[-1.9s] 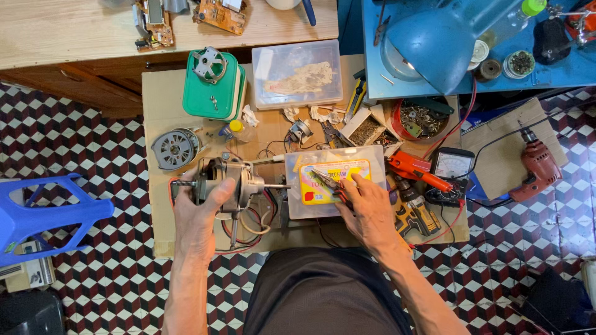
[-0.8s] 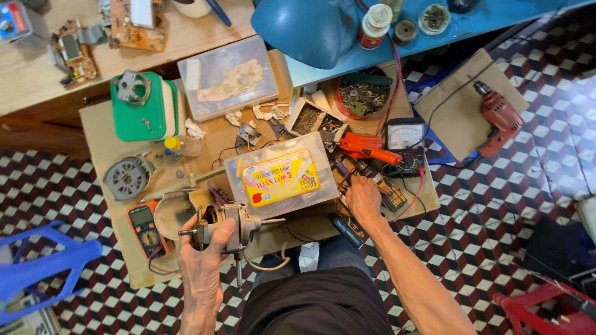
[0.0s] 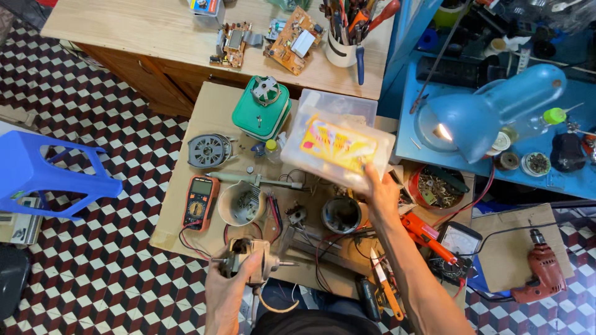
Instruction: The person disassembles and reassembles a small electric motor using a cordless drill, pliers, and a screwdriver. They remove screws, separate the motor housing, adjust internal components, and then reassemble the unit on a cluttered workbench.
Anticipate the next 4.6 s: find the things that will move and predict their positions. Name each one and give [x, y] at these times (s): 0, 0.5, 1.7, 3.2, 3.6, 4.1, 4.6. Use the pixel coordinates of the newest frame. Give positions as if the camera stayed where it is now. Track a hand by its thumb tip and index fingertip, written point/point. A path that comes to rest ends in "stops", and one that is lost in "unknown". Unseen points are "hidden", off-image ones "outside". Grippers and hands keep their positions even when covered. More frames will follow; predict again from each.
small metal electric motor: [250, 261] [294, 219] [343, 223] [353, 229] stops
clear plastic box with yellow label: [337, 149] [334, 112] stops
purple-handled screwdriver: hidden hidden [403, 242] [376, 238] [383, 240] [384, 238] [380, 234]
left hand: [255, 255]/[236, 246] [309, 229]/[284, 205] [360, 236]/[336, 200] [372, 249]/[349, 214] [372, 250]/[349, 214] [373, 249]/[349, 214] [372, 248]/[354, 210]
right hand: [371, 167]/[367, 162] [381, 201]/[385, 195] [390, 243]/[395, 235] [385, 260]/[381, 239] [390, 255]/[387, 237] [389, 253]/[386, 235] [387, 250]/[384, 231]

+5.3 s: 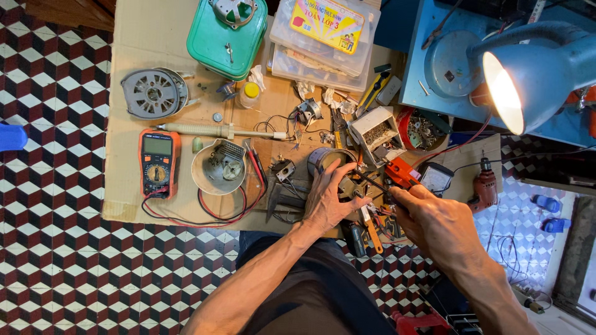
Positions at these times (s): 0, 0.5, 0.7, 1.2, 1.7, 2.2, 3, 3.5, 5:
purple-handled screwdriver: [389, 193] [386, 188] [385, 188] [383, 182] [382, 184] [384, 190] [423, 239] [377, 259] [366, 225]
left hand: [370, 205]/[354, 164] [370, 206]/[350, 162] [373, 203]/[346, 158] [371, 203]/[344, 159] [370, 202]/[344, 160] [369, 204]/[344, 162] [337, 213]/[347, 158] [342, 212]/[346, 165] [347, 213]/[349, 165]
right hand: [399, 213]/[391, 190] [403, 203]/[390, 186] [403, 197]/[392, 183] [403, 195]/[389, 181] [387, 197]/[389, 189] [385, 199]/[392, 195] [425, 254]/[433, 240] [380, 273]/[384, 257] [386, 239]/[384, 226]

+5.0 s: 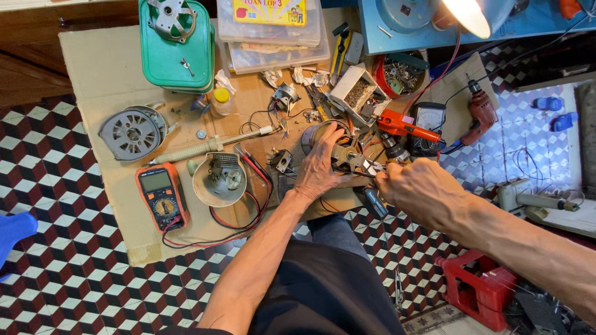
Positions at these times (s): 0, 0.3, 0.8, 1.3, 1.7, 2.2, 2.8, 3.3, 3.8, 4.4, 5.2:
small metal electric motor: [346, 158] [343, 159] [345, 160] [339, 159] [338, 156] stops
purple-handled screwdriver: [378, 179] [377, 177] [380, 179] [378, 182] [405, 164] [394, 157] [395, 163] [393, 164] [391, 164] [382, 153] [374, 146]
right hand: [403, 184]/[396, 172] [410, 191]/[385, 169] [393, 187]/[399, 189] [383, 188]/[393, 179] [410, 173]/[409, 159] [401, 160]/[402, 161] [399, 166]/[397, 160] [398, 172]/[396, 162] [397, 174]/[395, 159] [391, 164]/[397, 159] [391, 154]/[388, 155]

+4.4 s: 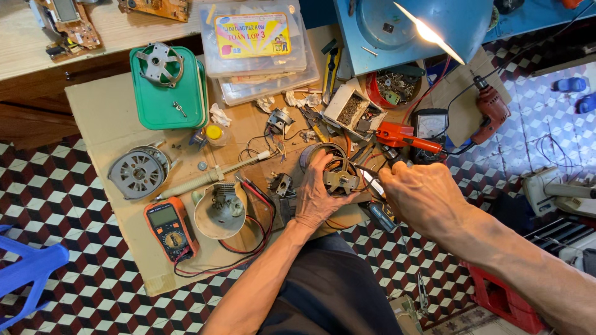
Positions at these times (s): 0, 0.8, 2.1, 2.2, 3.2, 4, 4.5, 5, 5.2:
small metal electric motor: [340, 179] [336, 178] [337, 173] [337, 169] [330, 164] [335, 163] stops
purple-handled screwdriver: [381, 178] [373, 170] [399, 188] [396, 189] [387, 172] [360, 160] [359, 157] [355, 158] [354, 158]
left hand: [357, 196]/[330, 155] [353, 192]/[329, 155] [354, 191]/[320, 155] [350, 190]/[314, 156] [340, 189]/[316, 146] [350, 185]/[313, 150] [352, 184]/[314, 149] stops
right hand: [392, 189]/[397, 182] [391, 178]/[388, 177] [413, 199]/[410, 180] [410, 200]/[401, 177] [403, 178]/[391, 159] [369, 168]/[365, 157] [369, 164]/[363, 153] stops

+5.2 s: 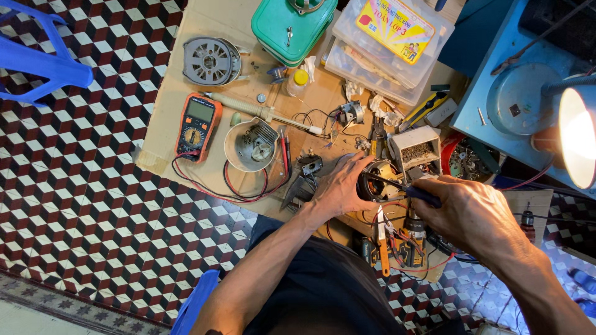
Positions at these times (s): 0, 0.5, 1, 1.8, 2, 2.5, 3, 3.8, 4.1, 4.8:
purple-handled screwdriver: [407, 189] [410, 183] [404, 185] [406, 178] [399, 179] [403, 171] [407, 170] [406, 174] [410, 170] [423, 246]
left hand: [376, 209]/[370, 156] [377, 209]/[372, 156] [378, 210]/[372, 156] [380, 209]/[373, 155] [382, 208]/[372, 153] [378, 204]/[374, 152] [377, 202]/[373, 152] [378, 202]/[376, 154] [377, 201]/[374, 153] [388, 213]/[374, 156]
right hand: [412, 203]/[413, 190] [422, 199]/[419, 182] [415, 203]/[410, 181] [418, 194]/[418, 183] [437, 191]/[399, 175] [406, 181]/[398, 168] [411, 178]/[410, 170] [414, 186]/[412, 179] [424, 176]/[420, 174] [423, 251]/[421, 247]

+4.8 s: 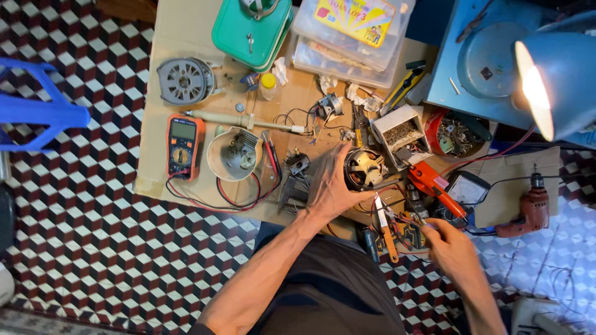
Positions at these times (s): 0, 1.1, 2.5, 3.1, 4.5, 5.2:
small metal electric motor: [364, 170] [329, 165] [322, 170] [327, 171] [303, 177] [323, 176]
purple-handled screwdriver: [425, 222] [391, 195] [389, 205] [384, 198] [404, 192] [404, 192]
left hand: [376, 196]/[348, 142] [319, 157]/[323, 148] [311, 162]/[318, 157] [312, 166]/[319, 158] [290, 171]/[297, 166] [330, 189]/[311, 154]
right hand: [425, 227]/[425, 224] [384, 200]/[379, 189] [383, 209]/[386, 192] [389, 188]/[377, 212] [393, 218]/[399, 208] [443, 249]/[430, 232]

